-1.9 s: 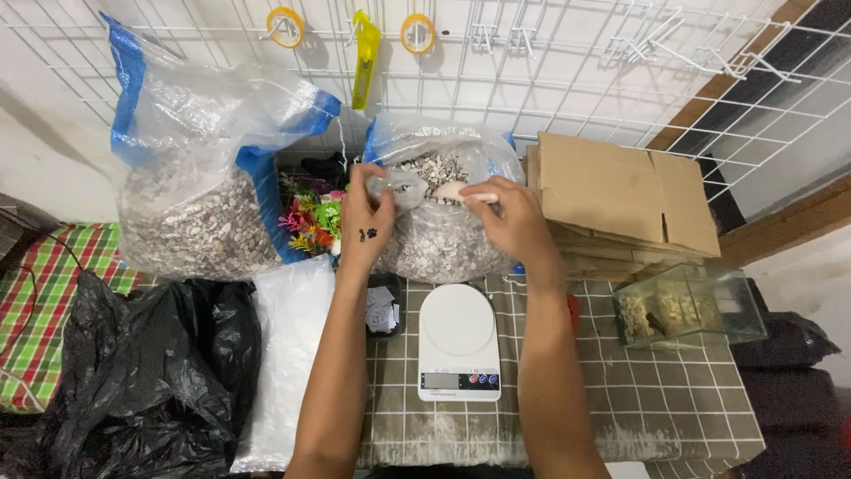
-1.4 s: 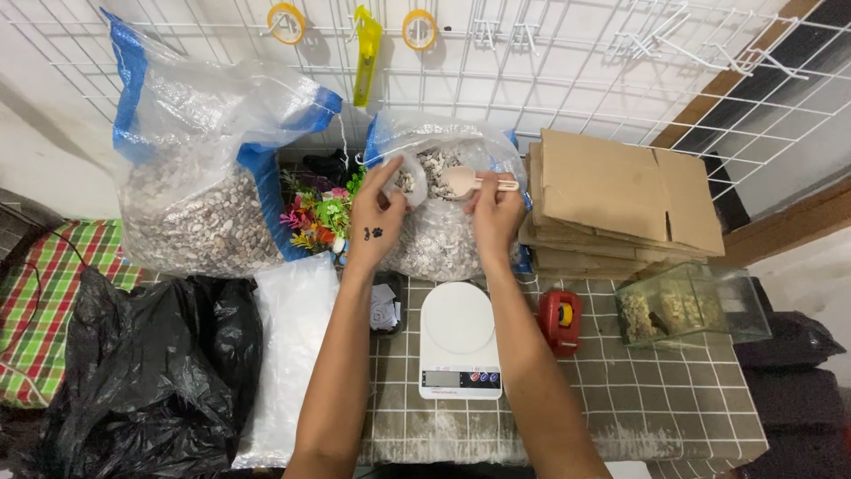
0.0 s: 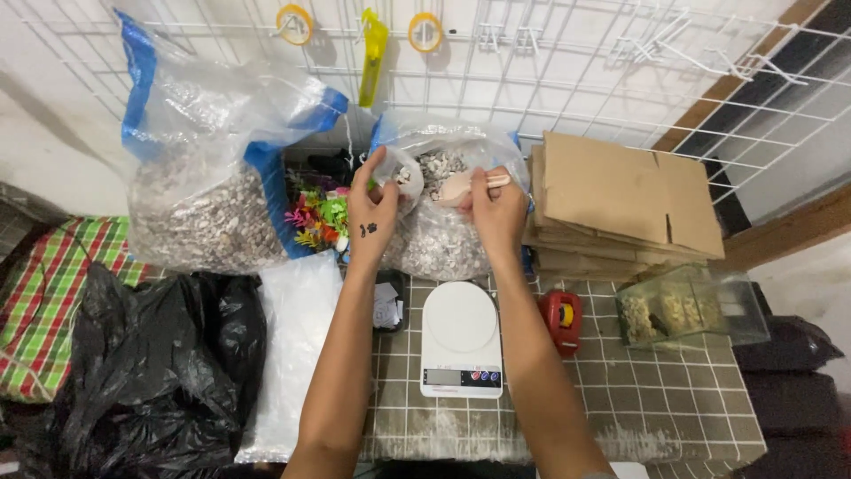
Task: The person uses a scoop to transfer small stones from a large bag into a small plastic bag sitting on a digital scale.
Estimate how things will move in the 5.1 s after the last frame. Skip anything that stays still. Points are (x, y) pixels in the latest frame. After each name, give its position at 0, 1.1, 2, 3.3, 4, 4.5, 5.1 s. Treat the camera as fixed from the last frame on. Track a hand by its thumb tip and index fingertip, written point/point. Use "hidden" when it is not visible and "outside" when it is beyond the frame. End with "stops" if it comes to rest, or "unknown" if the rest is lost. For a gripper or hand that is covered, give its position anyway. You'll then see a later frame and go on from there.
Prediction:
pale pink plastic scoop: (468, 186) (477, 163) (448, 179) (437, 163) (480, 174) (487, 174) (484, 165)
small clear plastic bag: (403, 181) (408, 180) (404, 181) (393, 190) (401, 184) (420, 177) (432, 203)
left hand: (388, 183)/(385, 147) (404, 186)/(396, 141) (395, 186)/(386, 147) (370, 187)/(388, 177) (377, 184)/(386, 153) (427, 196)/(429, 188) (441, 214)/(449, 199)
right hand: (475, 171)/(471, 189) (506, 159)/(490, 164) (450, 188)/(444, 176) (449, 159)/(436, 161) (490, 149)/(488, 171) (500, 149)/(508, 141) (493, 152)/(498, 139)

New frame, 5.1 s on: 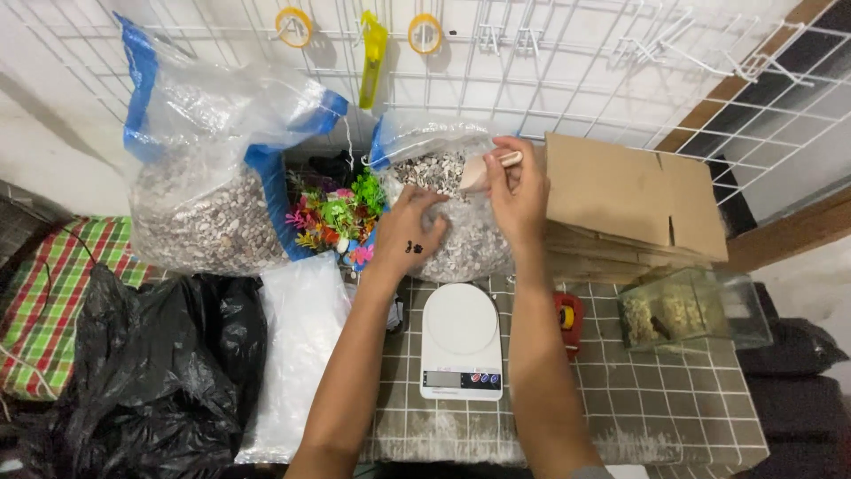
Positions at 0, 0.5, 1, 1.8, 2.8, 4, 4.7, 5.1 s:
pale pink plastic scoop: (484, 170) (460, 173) (432, 169) (452, 172) (485, 189) (483, 168) (470, 172) (484, 179)
small clear plastic bag: (432, 208) (435, 213) (428, 212) (426, 212) (415, 209) (427, 196) (423, 195) (410, 188)
left hand: (442, 219)/(450, 204) (441, 207)/(447, 203) (433, 207)/(446, 200) (428, 206)/(444, 195) (423, 178)/(419, 159) (421, 169)/(406, 183) (404, 188)/(420, 176) (385, 172)/(407, 155)
right hand: (494, 157)/(498, 144) (462, 131)/(471, 141) (423, 141)/(433, 144) (438, 144)/(443, 139) (500, 170)/(514, 168) (515, 163)/(529, 163) (485, 164)/(494, 159) (510, 158)/(520, 159)

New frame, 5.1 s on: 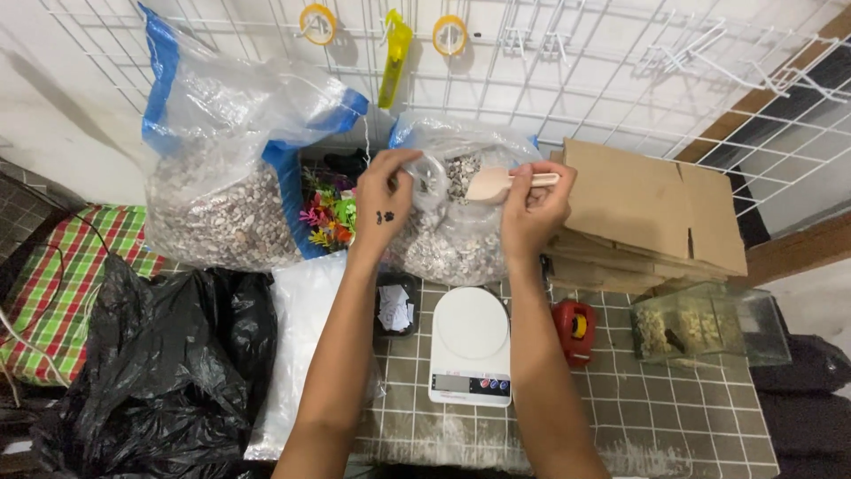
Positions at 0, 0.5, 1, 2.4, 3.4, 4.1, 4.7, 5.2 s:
pale pink plastic scoop: (501, 184) (484, 189) (499, 176) (487, 184) (479, 176) (482, 178) (488, 176) (476, 179)
left hand: (400, 173)/(424, 157) (418, 183)/(429, 161) (409, 168)/(426, 152) (406, 168)/(421, 159) (421, 173)/(429, 155) (399, 171)/(412, 150) (414, 178)/(417, 151) (422, 179)/(429, 154)
right hand: (528, 163)/(538, 165) (507, 174)/(514, 174) (529, 177)/(535, 178) (509, 170)/(507, 172) (503, 170)/(504, 167) (509, 170)/(508, 170) (527, 172)/(531, 172) (503, 169)/(508, 164)

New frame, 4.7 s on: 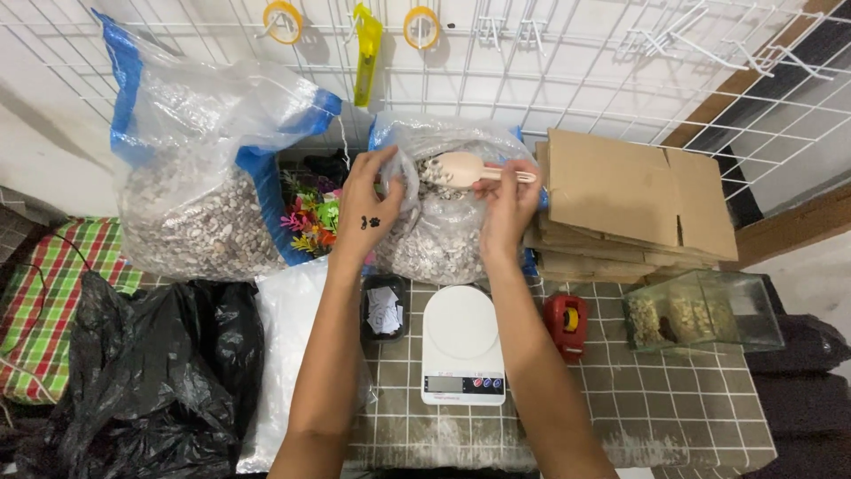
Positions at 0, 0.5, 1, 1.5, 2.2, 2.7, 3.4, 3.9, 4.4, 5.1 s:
pale pink plastic scoop: (472, 170) (457, 175) (477, 170) (464, 178) (457, 170) (470, 175) (474, 170) (440, 178) (455, 182) (456, 183)
small clear plastic bag: (400, 186) (410, 194) (410, 196) (406, 192) (407, 198) (406, 193) (412, 188) (409, 201) (409, 187) (412, 189)
right hand: (511, 165)/(516, 163) (484, 163)/(489, 158) (494, 170)/(503, 159) (490, 172)/(498, 169) (491, 163)/(496, 158) (488, 165)/(491, 165) (507, 167)/(497, 168) (448, 179)/(443, 176) (466, 173)/(463, 179) (457, 185)/(462, 183)

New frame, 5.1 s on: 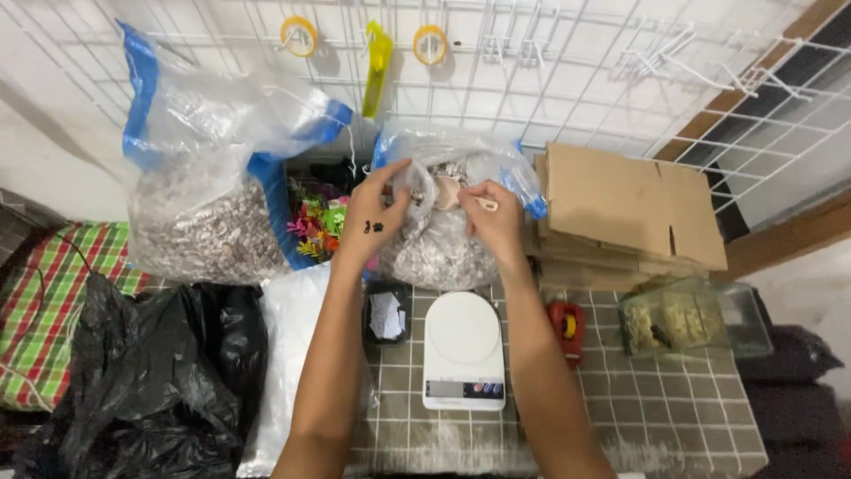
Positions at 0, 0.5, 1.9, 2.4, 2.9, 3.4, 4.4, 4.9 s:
pale pink plastic scoop: (457, 196) (462, 191) (482, 197) (463, 194) (492, 183) (438, 186) (462, 190) (461, 192)
small clear plastic bag: (416, 200) (413, 201) (414, 201) (415, 203) (414, 201) (410, 202) (408, 203) (434, 209)
left hand: (401, 186)/(411, 158) (396, 191)/(410, 164) (396, 192)/(408, 162) (398, 194)/(409, 165) (397, 192)/(407, 164) (393, 187)/(404, 160) (385, 180)/(396, 164) (410, 190)/(418, 187)
right hand: (458, 197)/(463, 195) (463, 199)/(475, 205) (481, 200)/(491, 202) (467, 192)/(472, 196) (506, 182)/(510, 187) (441, 193)/(450, 187) (479, 200)/(484, 195) (431, 225)/(442, 208)

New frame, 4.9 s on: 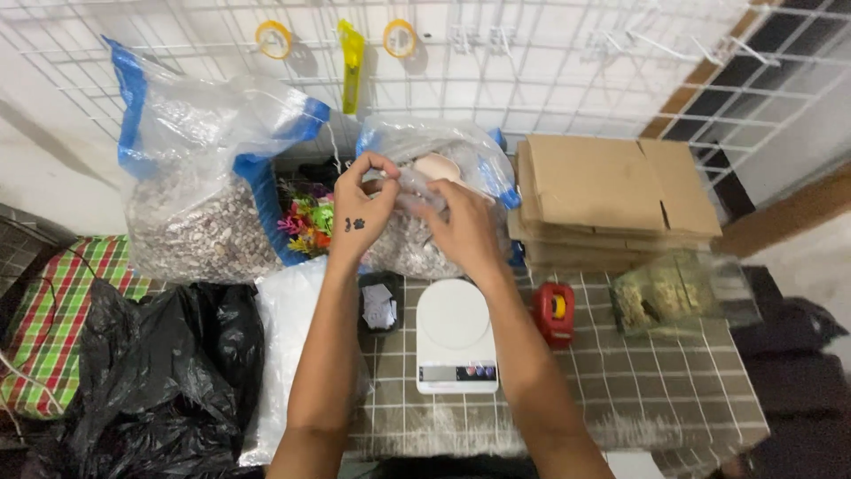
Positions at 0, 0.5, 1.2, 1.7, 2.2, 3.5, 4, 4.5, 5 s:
small clear plastic bag: (414, 196) (469, 231) (464, 297) (488, 296) (373, 309) (491, 289) (495, 310) (496, 301) (493, 290)
left hand: (389, 178)/(396, 174) (443, 161)/(439, 159) (480, 222)/(485, 212) (438, 225)/(449, 226) (367, 176)/(369, 171) (466, 366)/(461, 298) (478, 378)/(468, 308) (478, 378)/(465, 306) (442, 300)/(444, 290)
right hand: (412, 211)/(423, 194) (490, 213)/(491, 216) (481, 266)/(482, 278) (511, 268)/(504, 269) (363, 271)/(364, 272) (521, 247)/(513, 253) (518, 263)/(509, 273) (523, 264)/(518, 268) (523, 267)/(519, 264)

